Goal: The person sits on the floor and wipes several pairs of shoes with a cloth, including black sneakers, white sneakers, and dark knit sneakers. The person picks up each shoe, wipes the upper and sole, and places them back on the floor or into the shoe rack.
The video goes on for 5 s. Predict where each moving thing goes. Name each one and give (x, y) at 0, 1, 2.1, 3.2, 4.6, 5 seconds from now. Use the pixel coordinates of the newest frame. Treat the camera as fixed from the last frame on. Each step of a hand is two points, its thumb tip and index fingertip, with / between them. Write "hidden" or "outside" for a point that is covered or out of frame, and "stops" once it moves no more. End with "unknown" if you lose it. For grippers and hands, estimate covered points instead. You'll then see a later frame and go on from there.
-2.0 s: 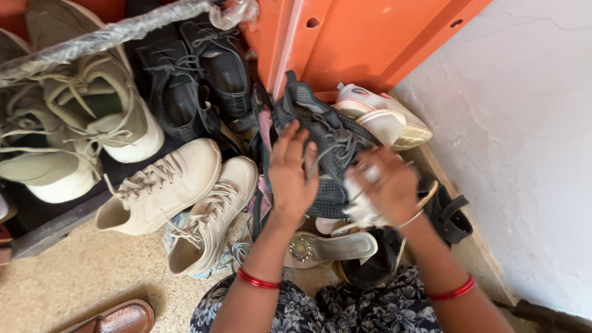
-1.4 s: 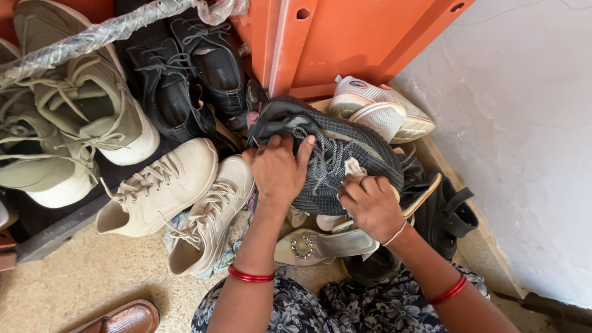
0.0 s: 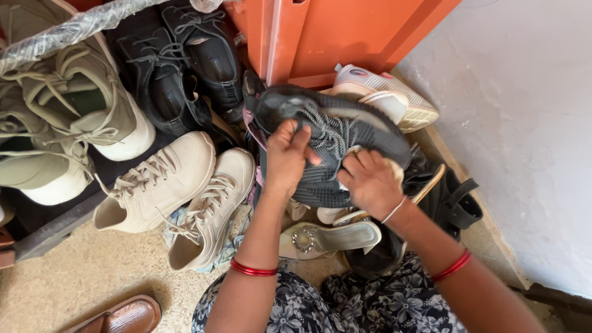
dark grey knit sneaker with beige stripe: (331, 128) (334, 132) (329, 127) (331, 127) (320, 132) (330, 128)
crumpled white cloth: (370, 166) (322, 117) (317, 133) (315, 140) (364, 105) (320, 118)
left hand: (310, 126)/(312, 130) (319, 154)/(322, 164) (319, 165)/(325, 159) (317, 164)/(321, 162) (320, 164)/(327, 156) (324, 159)/(325, 174)
right hand: (350, 181)/(348, 174) (340, 143)/(344, 121) (312, 137)/(320, 132) (314, 150)/(314, 145) (367, 127)/(354, 117) (305, 151)/(291, 138)

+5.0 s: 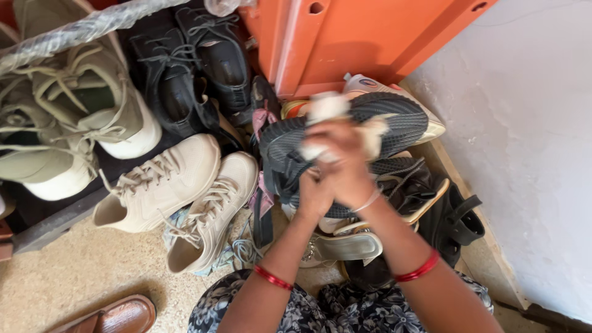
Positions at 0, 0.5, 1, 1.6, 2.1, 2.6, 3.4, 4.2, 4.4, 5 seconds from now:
dark grey knit sneaker with beige stripe: (344, 134) (342, 133) (342, 128) (345, 129) (320, 106) (322, 118) (392, 117) (345, 112) (341, 102) (336, 106)
crumpled white cloth: (338, 125) (396, 119) (370, 138) (371, 157) (394, 106) (329, 139) (359, 198) (387, 87) (325, 151) (373, 99)
left hand: (336, 165)/(336, 180) (334, 158)/(328, 169) (339, 160)/(324, 154) (342, 148)/(333, 131) (275, 121)/(284, 132) (281, 124)/(288, 143) (340, 133)/(337, 130) (316, 135)/(311, 136) (302, 131)/(306, 139) (309, 135)/(305, 153)
right hand: (320, 157)/(307, 144) (405, 139)/(394, 123) (377, 159)/(372, 143) (366, 152)/(366, 143) (400, 115)/(412, 93) (308, 142)/(316, 134) (378, 188)/(383, 169) (386, 100)/(388, 79) (323, 175)/(316, 156) (363, 122)/(359, 105)

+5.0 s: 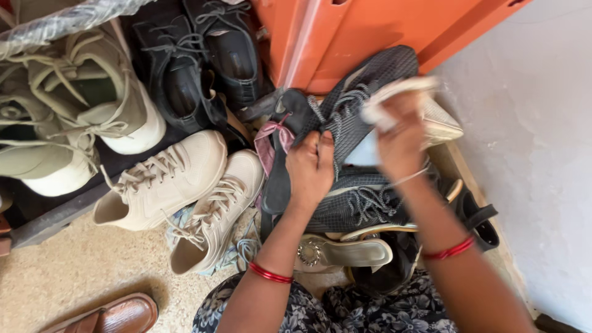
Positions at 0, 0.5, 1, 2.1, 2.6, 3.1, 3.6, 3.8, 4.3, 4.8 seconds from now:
dark grey knit sneaker with beige stripe: (356, 106) (363, 106) (362, 102) (358, 104) (356, 97) (352, 107) (356, 105) (348, 113) (349, 115) (342, 110)
crumpled white cloth: (393, 100) (420, 78) (329, 157) (335, 147) (339, 129) (331, 172) (328, 182) (325, 194) (342, 166) (341, 154)
left hand: (326, 135)/(321, 153) (324, 133)/(317, 153) (318, 129)/(320, 141) (316, 130)/(320, 145) (314, 127)/(315, 145) (319, 137)/(313, 144) (335, 151)/(321, 141) (318, 134)/(316, 136) (308, 125)/(307, 147) (322, 136)/(308, 129)
right hand: (382, 123)/(379, 106) (418, 74)/(429, 63) (326, 170)/(331, 159) (348, 170)/(338, 153) (340, 152)/(340, 134) (329, 183)/(329, 171) (330, 194)/(330, 183) (329, 213)/(327, 200) (330, 179)/(340, 157) (339, 145)/(346, 133)

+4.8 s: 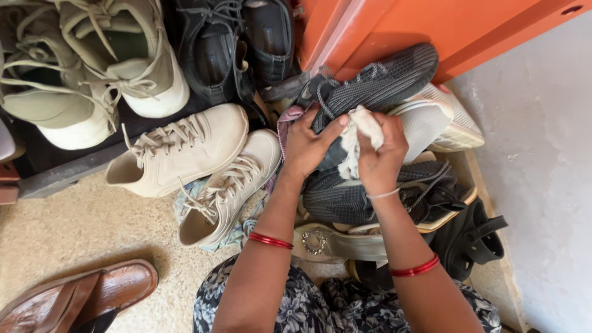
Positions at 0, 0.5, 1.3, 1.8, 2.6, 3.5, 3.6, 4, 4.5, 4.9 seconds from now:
dark grey knit sneaker with beige stripe: (368, 93) (365, 92) (368, 91) (362, 96) (362, 93) (363, 93) (363, 92) (360, 91) (360, 90) (358, 86)
crumpled white cloth: (359, 139) (338, 163) (342, 146) (344, 179) (341, 152) (343, 159) (343, 159) (337, 164) (350, 156) (335, 131)
left hand: (343, 117)/(328, 109) (324, 106)/(321, 109) (323, 104)/(320, 112) (318, 100)/(315, 106) (319, 101)/(317, 107) (318, 101)/(318, 110) (318, 101)/(318, 110) (308, 99)/(311, 117) (312, 97)/(310, 119) (308, 92)/(314, 108)
right hand: (359, 129)/(368, 118) (338, 179)/(338, 157) (331, 154)/(341, 132) (345, 187)/(344, 170) (346, 170)/(338, 145) (346, 170)/(339, 150) (346, 169)/(339, 150) (343, 178)/(337, 165) (346, 152)/(355, 143) (341, 127)/(342, 110)

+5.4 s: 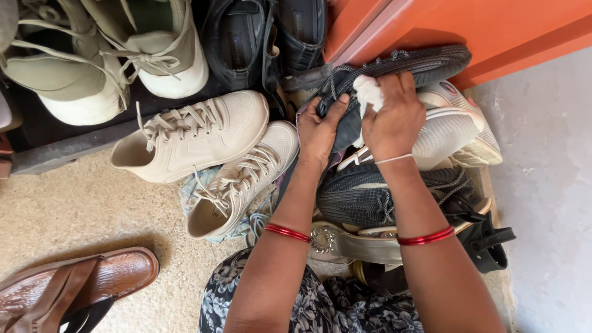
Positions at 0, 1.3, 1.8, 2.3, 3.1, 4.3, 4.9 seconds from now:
dark grey knit sneaker with beige stripe: (384, 81) (389, 89) (394, 95) (390, 96) (388, 95) (399, 106) (395, 115)
crumpled white cloth: (367, 97) (388, 128) (358, 150) (356, 154) (352, 164) (344, 202) (306, 236)
left hand: (343, 99)/(342, 100) (329, 98)/(334, 102) (337, 102)/(334, 112) (337, 102)/(335, 112) (332, 99)/(333, 109) (352, 136)/(347, 109) (359, 147)/(346, 131)
right hand: (372, 105)/(379, 86) (393, 128)/(399, 105) (368, 165)/(371, 142) (368, 167)/(369, 148) (365, 177)/(363, 162) (386, 170)/(403, 153) (372, 196)/(382, 162)

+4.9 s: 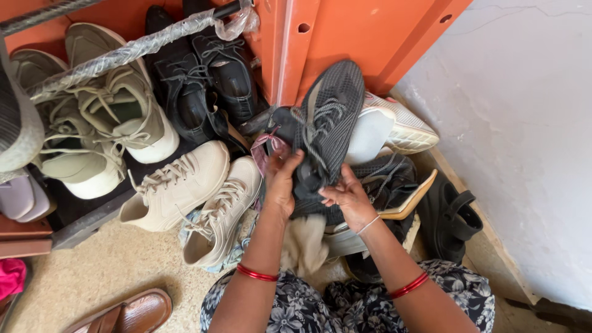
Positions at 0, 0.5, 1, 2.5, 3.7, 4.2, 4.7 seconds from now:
dark grey knit sneaker with beige stripe: (328, 125) (286, 128) (157, 88) (75, 40) (69, 54) stops
crumpled white cloth: (305, 242) (305, 242) (305, 242) (305, 242) (305, 242) (292, 245) (348, 160)
left hand: (299, 154)/(291, 147) (282, 186)/(277, 164) (186, 161)/(176, 143) (103, 104)/(105, 98) (257, 158)/(263, 155) (277, 164)/(280, 164) (327, 179)/(311, 161)
right hand: (323, 190)/(326, 162) (325, 203)/(308, 166) (251, 169)/(222, 131) (140, 102)/(147, 87) (293, 202)/(294, 194) (299, 232)/(298, 229) (382, 152)/(379, 147)

